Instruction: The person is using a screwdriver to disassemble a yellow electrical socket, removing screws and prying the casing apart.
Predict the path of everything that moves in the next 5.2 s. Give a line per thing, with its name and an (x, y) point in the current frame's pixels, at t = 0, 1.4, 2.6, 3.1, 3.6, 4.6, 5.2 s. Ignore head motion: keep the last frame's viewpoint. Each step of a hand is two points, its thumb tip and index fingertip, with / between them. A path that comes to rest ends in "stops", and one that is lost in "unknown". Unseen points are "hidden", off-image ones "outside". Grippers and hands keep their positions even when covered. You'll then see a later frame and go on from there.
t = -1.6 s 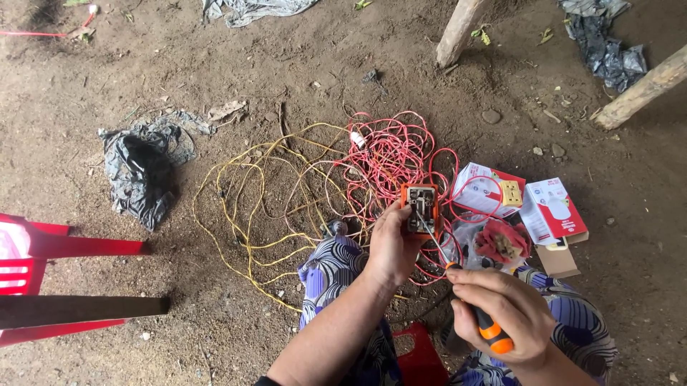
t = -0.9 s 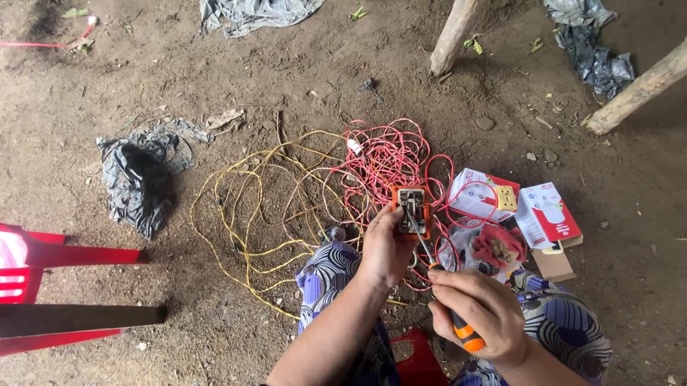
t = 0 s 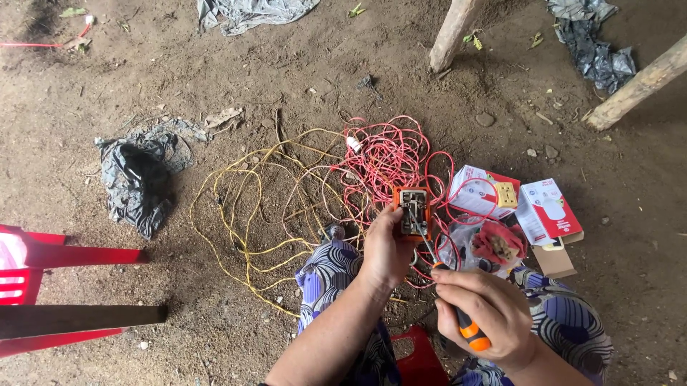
right hand: (438, 295)/(437, 287) (443, 297)/(444, 288) (447, 301)/(448, 290) (442, 302)/(445, 290) (439, 307)/(442, 293) (454, 300)/(453, 286) (442, 298)/(445, 284)

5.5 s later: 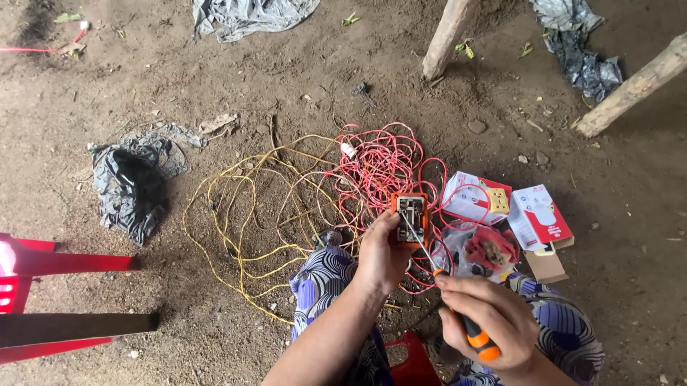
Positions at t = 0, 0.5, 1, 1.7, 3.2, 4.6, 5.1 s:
left hand: (400, 222)/(400, 218) (394, 219)/(403, 213) (398, 219)/(399, 213) (397, 218)/(401, 209) (400, 219)/(407, 215) stops
right hand: (442, 306)/(441, 295) (452, 301)/(446, 296) (452, 305)/(448, 295) (457, 299)/(453, 291) (452, 302)/(450, 291) (445, 312)/(447, 298) (441, 312)/(444, 298)

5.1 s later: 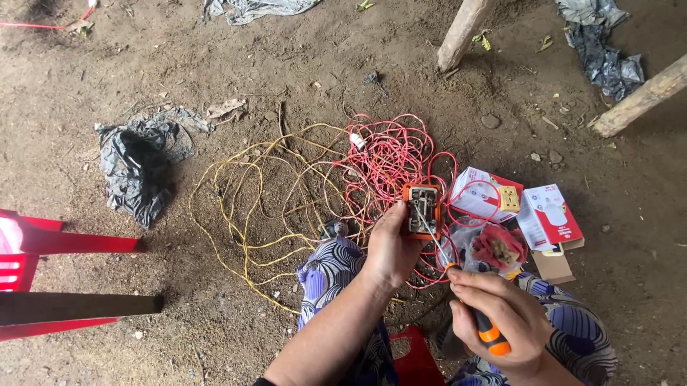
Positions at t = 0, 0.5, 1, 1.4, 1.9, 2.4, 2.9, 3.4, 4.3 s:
orange and black screwdriver: (459, 280) (460, 284) (465, 284) (465, 281) (460, 279) (447, 275) (449, 286) (440, 282) (451, 288)
right hand: (452, 302)/(455, 288) (450, 300)/(452, 291) (460, 306)/(462, 291) (460, 300)/(462, 287) (452, 298)/(457, 286) (437, 297)/(445, 281) (431, 304)/(449, 286) (423, 297)/(436, 285) (435, 304)/(448, 290)

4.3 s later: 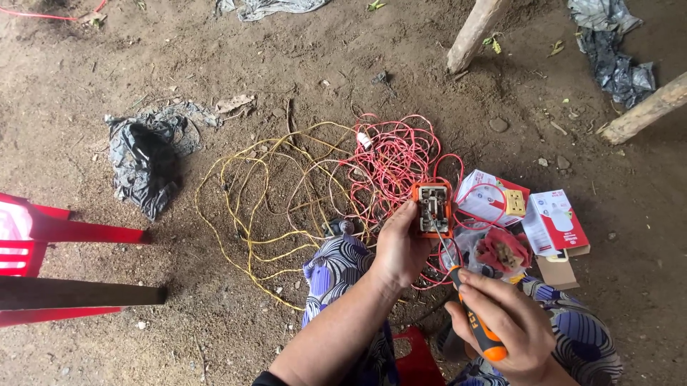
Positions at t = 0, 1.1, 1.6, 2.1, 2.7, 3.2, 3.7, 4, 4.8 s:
orange and black screwdriver: (465, 288) (468, 286) (474, 285) (474, 283) (475, 284) (485, 286) (475, 284) (467, 291) (513, 286)
left hand: (415, 203)/(427, 201) (418, 206)/(430, 201) (419, 207)/(428, 204) (418, 208)/(431, 202) (415, 207)/(433, 202) (419, 208)/(431, 201) (425, 211)/(432, 204) (426, 210)/(433, 203) (415, 200)/(441, 192)
right hand: (447, 303)/(462, 290) (451, 302)/(462, 288) (458, 302)/(471, 285) (461, 301)/(473, 284) (465, 300)/(476, 287) (484, 303)/(490, 290) (464, 303)/(474, 288) (453, 305)/(461, 292) (507, 303)/(518, 290)

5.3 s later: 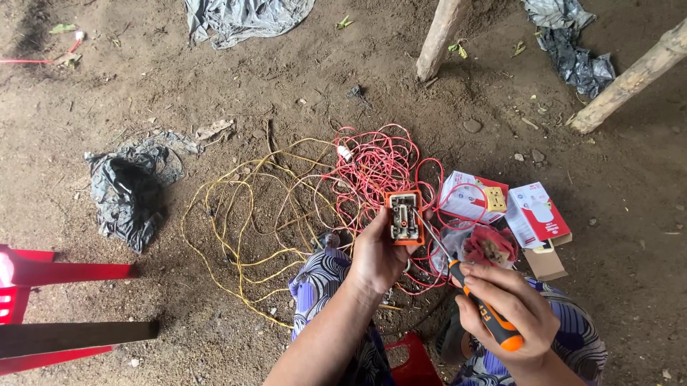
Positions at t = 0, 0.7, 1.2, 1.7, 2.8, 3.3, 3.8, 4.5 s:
orange electrical socket: (405, 218) (405, 219) (406, 216) (406, 221) (403, 218) (415, 225) (417, 225) (412, 235)
orange and black screwdriver: (464, 278) (462, 282) (460, 279) (459, 290) (492, 280) (505, 274) (498, 266) (488, 296)
left hand: (386, 207)/(409, 199) (387, 209)/(406, 201) (389, 209)/(398, 207) (391, 211)/(402, 207) (367, 201)/(401, 196) (384, 202)/(411, 203) (398, 204)/(421, 209) (402, 218)/(412, 218)
right hand: (458, 292)/(466, 281) (453, 294)/(462, 281) (449, 298)/(459, 280) (446, 301)/(457, 288) (505, 283)/(510, 272) (518, 275)/(549, 251) (491, 271)/(497, 251) (493, 300)/(511, 268)

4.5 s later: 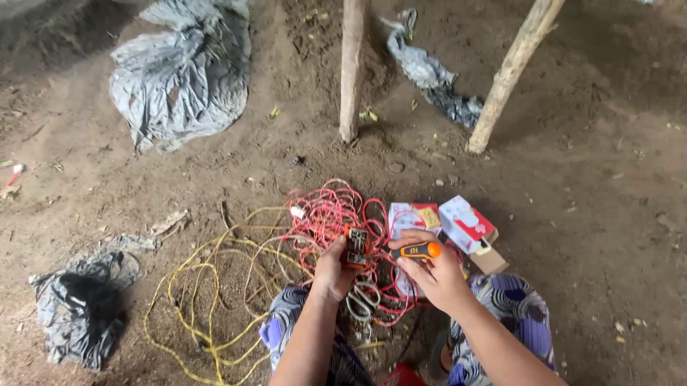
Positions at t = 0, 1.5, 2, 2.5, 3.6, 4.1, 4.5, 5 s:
orange electrical socket: (355, 247) (361, 208) (366, 211) (369, 216) (365, 210) (360, 211) (355, 212) (363, 209)
orange and black screwdriver: (399, 253) (415, 206) (423, 208) (427, 214) (413, 205) (398, 225) (396, 227) (406, 216)
left hand: (344, 235)/(353, 234) (346, 202)/(358, 199) (351, 203)/(362, 204) (355, 206)/(365, 207) (351, 206)/(362, 207) (348, 208)/(357, 203) (345, 208)/(355, 204) (352, 208)/(360, 203)
right hand: (404, 254)/(406, 229) (417, 206)/(416, 197) (425, 202)/(426, 196) (432, 210)/(435, 198) (412, 203)/(418, 198) (389, 231)/(394, 218) (391, 230)/(393, 219) (401, 216)/(401, 208)

